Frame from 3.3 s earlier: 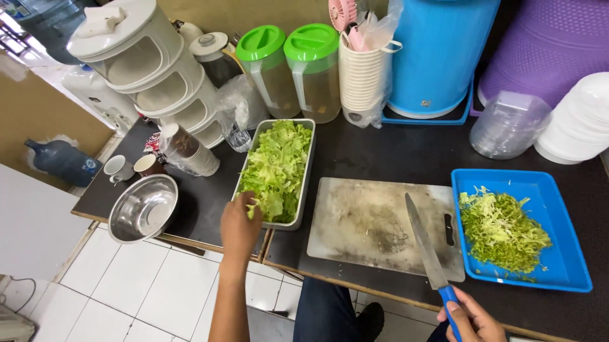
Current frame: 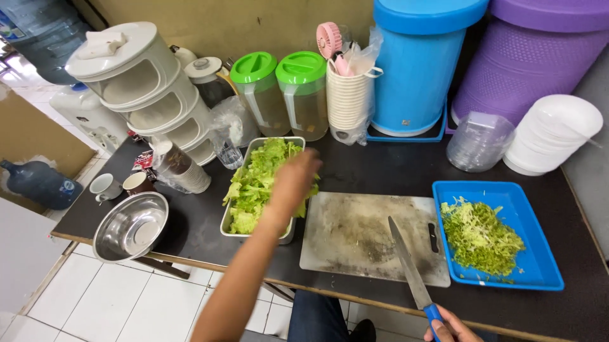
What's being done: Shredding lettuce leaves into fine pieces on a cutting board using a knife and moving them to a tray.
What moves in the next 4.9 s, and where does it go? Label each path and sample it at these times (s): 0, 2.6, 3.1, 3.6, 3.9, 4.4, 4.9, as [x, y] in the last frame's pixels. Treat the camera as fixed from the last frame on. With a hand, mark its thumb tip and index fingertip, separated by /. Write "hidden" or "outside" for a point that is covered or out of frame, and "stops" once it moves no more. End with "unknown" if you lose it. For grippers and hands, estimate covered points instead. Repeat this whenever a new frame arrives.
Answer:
small bunch of green lettuce: [306, 190] [359, 227] [370, 237] [366, 232] [369, 229] [366, 224] [363, 226]
left hand: [319, 167]/[314, 157] [355, 232]/[355, 222] [367, 250]/[372, 244] [371, 241]/[371, 238] [370, 237]/[372, 234] [370, 235]/[369, 228] [370, 236]/[369, 235]

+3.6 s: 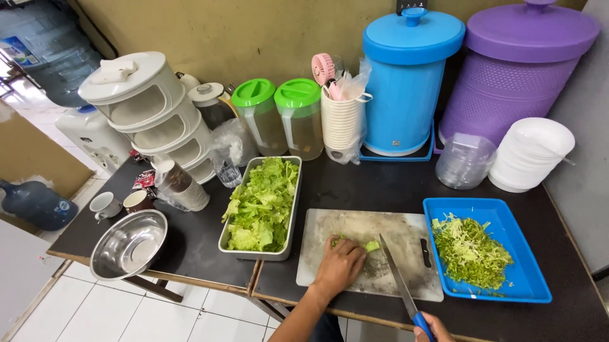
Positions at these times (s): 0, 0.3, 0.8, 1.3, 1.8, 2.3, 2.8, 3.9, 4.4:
blue-handled kitchen knife: [404, 293] [403, 288] [407, 294] [403, 296] [406, 298] [405, 298] [405, 295] [389, 288] [392, 290]
small bunch of green lettuce: [360, 246] [362, 243] [360, 239] [357, 241] [351, 238] [347, 238] stops
right hand: [417, 328]/[415, 314] [413, 327]/[414, 306] [416, 327]/[421, 307] [416, 331]/[417, 309] [421, 334]/[420, 306] [418, 334]/[422, 311] [417, 333]/[415, 307] [412, 335]/[400, 303] [414, 336]/[405, 303]

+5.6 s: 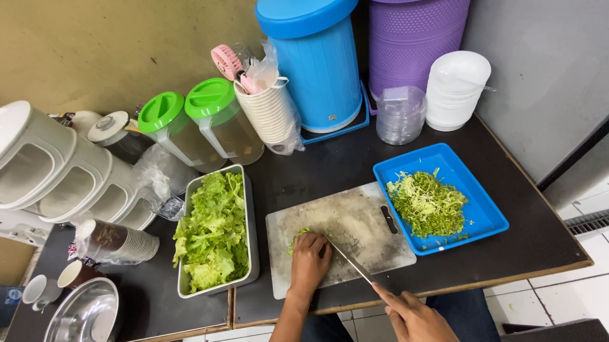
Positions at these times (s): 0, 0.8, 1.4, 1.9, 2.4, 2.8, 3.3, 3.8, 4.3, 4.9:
right hand: [390, 309]/[376, 279] [382, 300]/[366, 270] [384, 302]/[371, 274] [392, 309]/[376, 279] [388, 309]/[375, 280] [381, 301]/[368, 273] [392, 307]/[377, 277] [373, 297]/[360, 270] [382, 305]/[371, 277] [384, 305]/[372, 277]

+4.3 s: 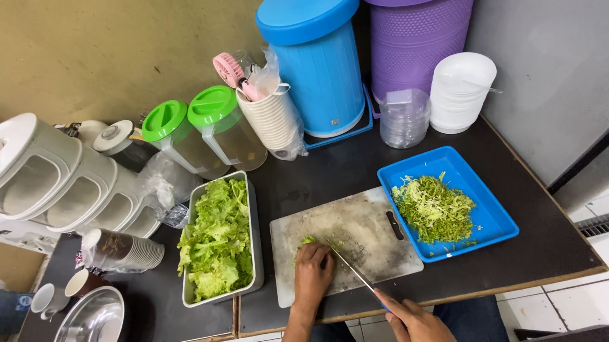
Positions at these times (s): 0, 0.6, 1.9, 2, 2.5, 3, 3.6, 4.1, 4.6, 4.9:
blue-handled kitchen knife: [365, 282] [367, 284] [368, 282] [363, 278] [370, 285] [376, 290] [373, 289] [363, 280] [360, 280] [371, 287]
right hand: [388, 315]/[377, 285] [391, 314]/[378, 285] [389, 312]/[376, 285] [382, 305]/[369, 279] [395, 316]/[381, 289] [400, 321]/[387, 293] [398, 320]/[385, 292] [383, 309]/[369, 282] [379, 306]/[364, 280] [396, 318]/[383, 291]

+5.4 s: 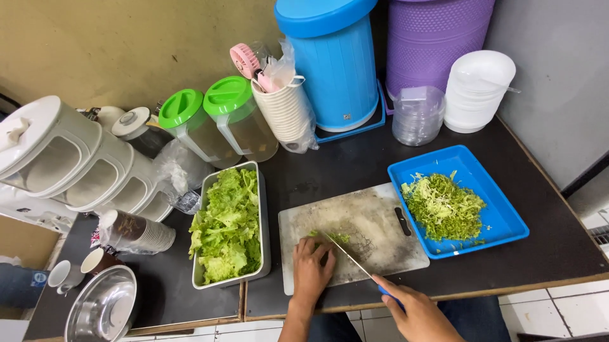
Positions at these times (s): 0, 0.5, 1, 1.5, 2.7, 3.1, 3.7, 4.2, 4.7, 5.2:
blue-handled kitchen knife: [364, 270] [371, 279] [378, 287] [366, 277] [359, 274] [370, 281] [370, 285] [377, 287] [363, 278] [357, 275]
right hand: [384, 299]/[373, 275] [392, 307]/[380, 282] [403, 317]/[390, 289] [386, 305]/[375, 278] [378, 299]/[364, 275] [393, 311]/[380, 286] [396, 315]/[382, 288] [402, 317]/[389, 290] [384, 305]/[371, 280] [378, 301]/[364, 278]

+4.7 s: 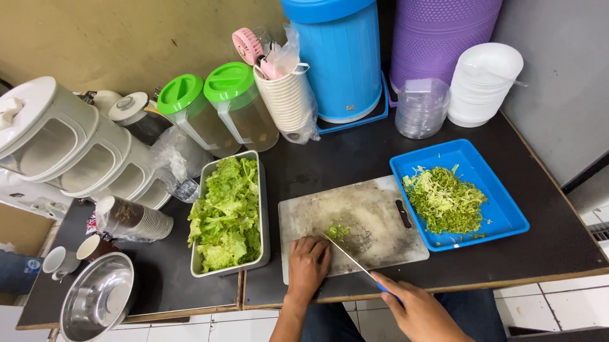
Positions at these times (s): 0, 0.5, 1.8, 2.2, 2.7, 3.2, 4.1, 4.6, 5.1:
blue-handled kitchen knife: [364, 268] [357, 265] [354, 265] [372, 278] [373, 279] [357, 268] [368, 277] [354, 267] [364, 273]
right hand: [384, 295]/[371, 271] [378, 291]/[364, 268] [375, 290]/[361, 268] [396, 308]/[383, 282] [395, 305]/[382, 283] [373, 291]/[361, 268] [393, 306]/[380, 283] [371, 290]/[359, 268] [384, 299]/[371, 275]

